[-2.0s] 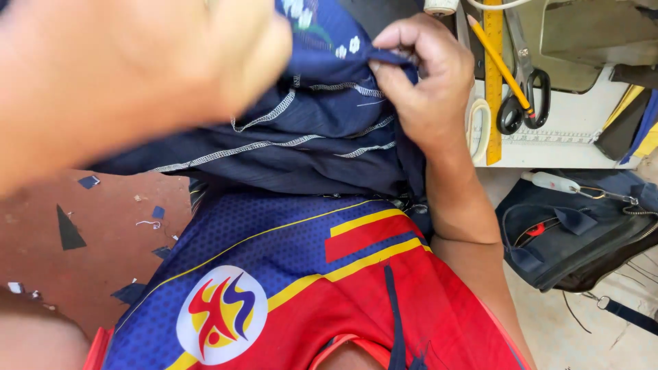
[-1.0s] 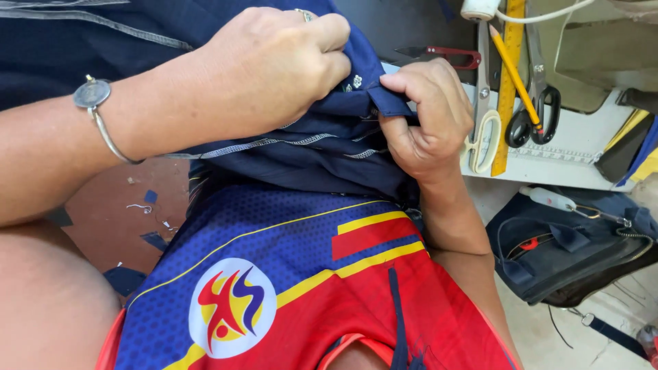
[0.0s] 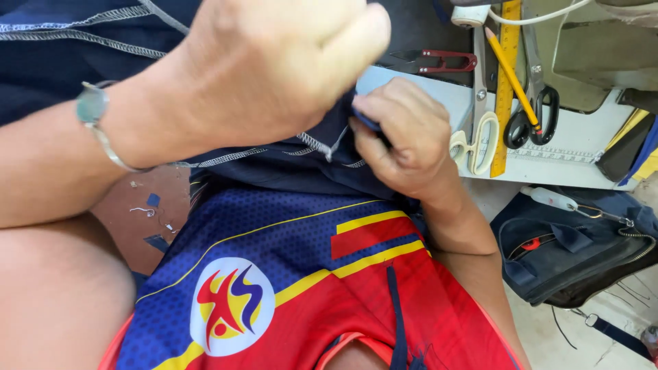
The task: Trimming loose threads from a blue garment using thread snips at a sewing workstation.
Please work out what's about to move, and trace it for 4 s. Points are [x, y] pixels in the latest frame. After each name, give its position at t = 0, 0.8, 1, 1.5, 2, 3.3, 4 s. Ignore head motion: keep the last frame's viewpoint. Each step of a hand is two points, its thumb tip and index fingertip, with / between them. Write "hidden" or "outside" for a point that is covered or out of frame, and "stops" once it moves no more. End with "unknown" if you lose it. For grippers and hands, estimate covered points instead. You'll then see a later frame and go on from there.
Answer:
navy blue garment with white stitching: [267, 139] [254, 129] [250, 126] [258, 130] [261, 125] [266, 132] [277, 102]
right hand: [357, 111]/[357, 102] [347, 72]/[351, 72] [334, 81]/[346, 63] [374, 69]/[362, 67] [427, 72]/[408, 79] [352, 89]/[342, 99] [419, 76]/[405, 84]

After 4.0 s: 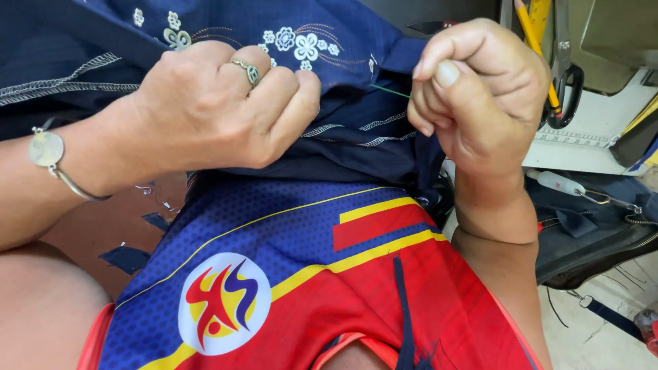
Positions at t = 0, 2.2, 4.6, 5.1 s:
navy blue garment with white stitching: [278, 87] [293, 97] [263, 84] [258, 81]
left hand: [303, 77]/[291, 81] [349, 43]/[378, 5] unknown
right hand: [443, 60]/[424, 68] outside [371, 81]/[363, 54] [391, 18]/outside

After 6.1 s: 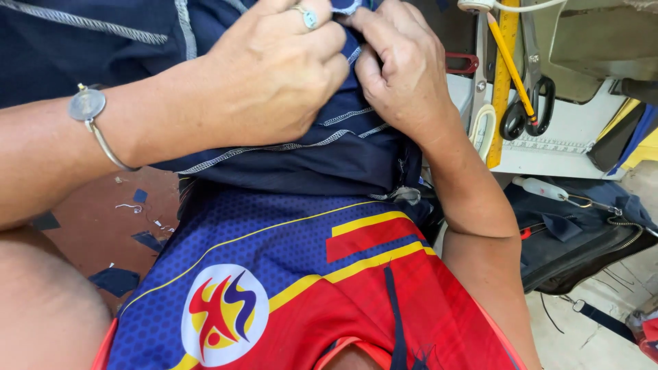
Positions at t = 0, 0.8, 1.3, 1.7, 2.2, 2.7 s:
left hand: [332, 74]/[316, 75] [308, 42]/[328, 9] [310, 50]/[333, 27] [304, 58]/[334, 20] [303, 63]/[321, 34] [310, 70]/[338, 23]
right hand: [373, 48]/[346, 19] [385, 29]/[381, 4] [385, 8]/[391, 11] [377, 4]/[382, 11] [346, 35]/[343, 15] outside/[389, 17]

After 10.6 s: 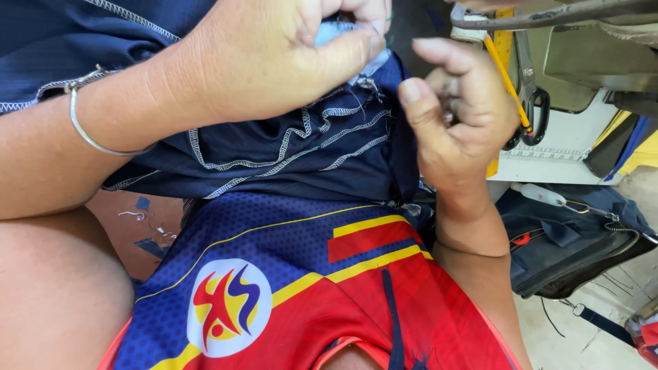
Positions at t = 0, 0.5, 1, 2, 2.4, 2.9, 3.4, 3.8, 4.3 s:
navy blue garment with white stitching: [257, 123] [265, 140] [255, 120] [225, 97] [207, 96] [211, 100] [232, 105] [239, 105] [243, 103]
red-handled thread snips: [450, 108] [459, 87] [439, 87] [409, 96] [405, 112] [411, 113] [452, 102] [383, 131] [383, 128]
left hand: [370, 38]/[361, 51] [345, 84]/[351, 52] [354, 74]/[334, 71] [316, 93]/[317, 95] [347, 103]/[309, 93] [316, 93]/[319, 93] [327, 73]/[336, 83] [336, 68]/[350, 79] [336, 70]/[350, 77]
right hand: [404, 87]/[422, 44] [423, 73]/[417, 72] [409, 73]/[407, 58] [374, 90]/[373, 85] [373, 99]/[370, 91] [378, 100]/[378, 92] [438, 124]/[419, 86] [394, 123]/[351, 128] [393, 117]/[352, 124]

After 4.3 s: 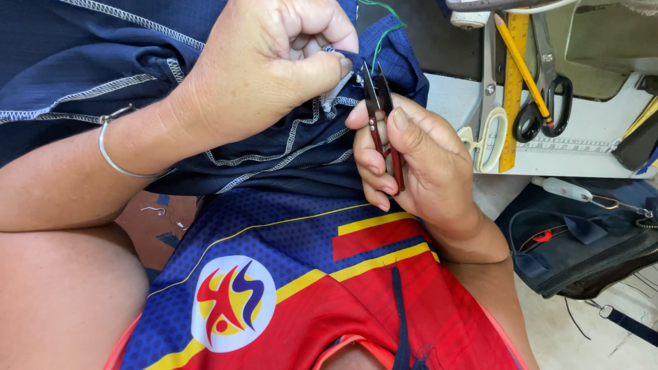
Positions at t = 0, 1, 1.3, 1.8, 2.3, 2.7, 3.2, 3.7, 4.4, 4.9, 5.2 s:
navy blue garment with white stitching: [236, 103] [232, 89] [231, 95] [229, 98] [229, 102] [230, 103] [228, 103] [249, 127] [240, 113] [237, 113] [235, 116]
red-handled thread snips: [381, 125] [379, 128] [396, 118] [429, 96] [431, 128] [416, 167] [459, 84] [442, 88] [415, 106] [368, 151] [360, 165]
left hand: [332, 66]/[346, 73] [346, 76]/[353, 83] [333, 75]/[338, 84] [341, 80]/[345, 78] [348, 82]/[339, 87] [344, 82]/[343, 89] [339, 88]/[342, 94] [339, 74]/[338, 86] [344, 81]/[344, 89] [339, 68]/[338, 73] [336, 92]/[310, 90]
right hand: [390, 114]/[350, 122] [382, 121]/[356, 129] [401, 152]/[392, 132] [407, 78]/[400, 77] [392, 101]/[392, 100] [390, 116]/[385, 114] [406, 74]/[407, 74] [407, 72]/[412, 55] [368, 97]/[379, 93] [372, 105]/[362, 91] [364, 114]/[353, 109]

